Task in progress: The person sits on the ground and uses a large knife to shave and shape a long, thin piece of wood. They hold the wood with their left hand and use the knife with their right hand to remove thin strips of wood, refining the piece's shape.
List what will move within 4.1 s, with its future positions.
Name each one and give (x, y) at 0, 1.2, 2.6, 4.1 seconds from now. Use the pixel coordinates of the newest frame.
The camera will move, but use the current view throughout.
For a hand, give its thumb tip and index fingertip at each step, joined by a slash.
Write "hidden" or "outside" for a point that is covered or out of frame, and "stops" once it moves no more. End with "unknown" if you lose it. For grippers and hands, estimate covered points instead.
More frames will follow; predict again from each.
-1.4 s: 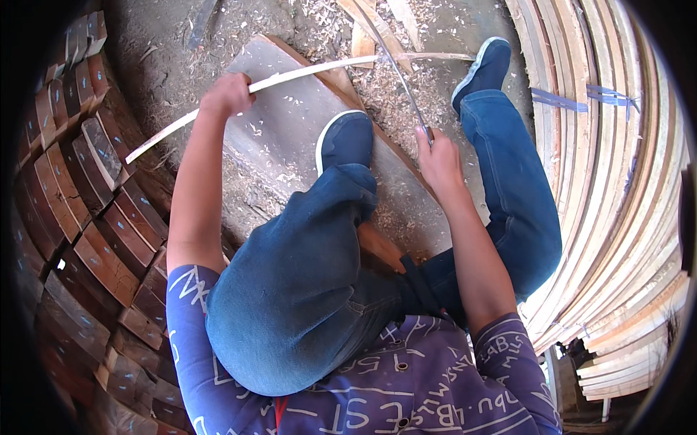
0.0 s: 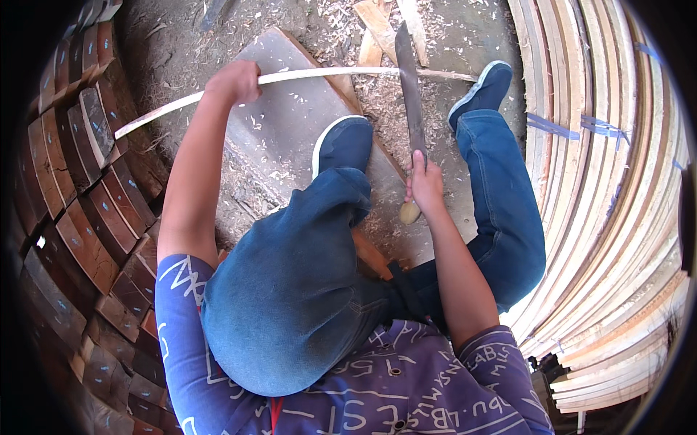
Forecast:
long pale carved wooden slat: (305, 73) (318, 76) (308, 293) (376, 322)
large machete knife with wooden handle: (413, 103) (448, 92) (535, 288) (540, 306)
left hand: (255, 86)/(253, 82) (249, 108)/(248, 85) (268, 346)/(279, 332) (308, 341)/(314, 334)
right hand: (416, 150)/(407, 168) (437, 154)/(436, 160) (485, 307)/(487, 303) (498, 319)/(498, 315)

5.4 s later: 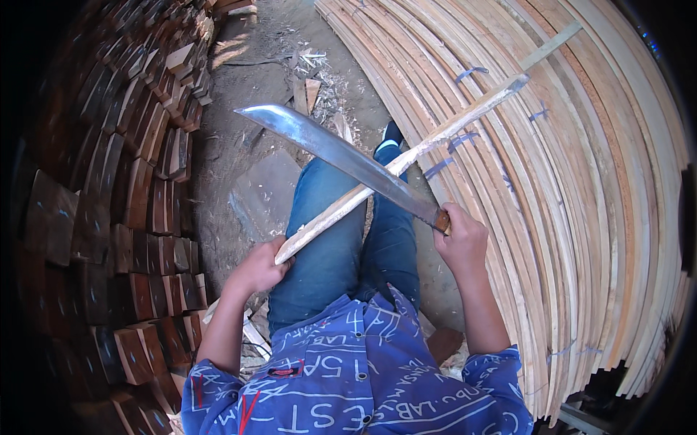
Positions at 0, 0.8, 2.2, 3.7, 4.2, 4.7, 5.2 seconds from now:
long pale carved wooden slat: (376, 183) (304, 123) (285, 181) (300, 200) (299, 203) (297, 203) (291, 202)
large machete knife with wooden handle: (354, 163) (463, 217) (401, 170) (319, 166) (317, 174) (313, 164) (307, 167)
left hand: (289, 262)/(287, 250) (255, 204)/(250, 194) (268, 188)/(264, 190) (260, 204)/(256, 206) stops
right hand: (440, 224)/(444, 210) (448, 277)/(451, 283) (411, 224)/(414, 231) (338, 192)/(346, 208) (336, 198)/(344, 212) (333, 191)/(340, 209) (330, 193)/(339, 207)

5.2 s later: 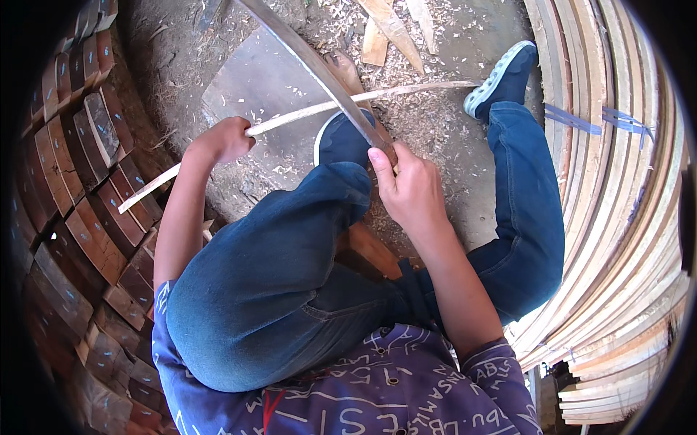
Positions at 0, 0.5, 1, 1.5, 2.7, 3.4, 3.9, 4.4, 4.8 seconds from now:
long pale carved wooden slat: (302, 113) (304, 112) (309, 111) (300, 97) (308, 92) (304, 95) stops
large machete knife with wooden handle: (321, 72) (332, 69) (337, 67) (449, 73) (402, 95) (372, 70) (356, 63) (345, 64) (329, 73)
left hand: (247, 140)/(244, 139) (247, 139)/(245, 137) (249, 141)/(247, 137) (256, 119)/(245, 124) (255, 120)/(249, 117) (253, 121)/(247, 119) (255, 121)/(248, 120) stops
right hand: (371, 151)/(389, 158) (381, 146)/(396, 153) (385, 142)/(399, 154) (449, 125)/(445, 151) (408, 142)/(413, 166) (400, 139)/(406, 157) (391, 136)/(400, 147) (382, 136)/(397, 149) (375, 143)/(392, 156)

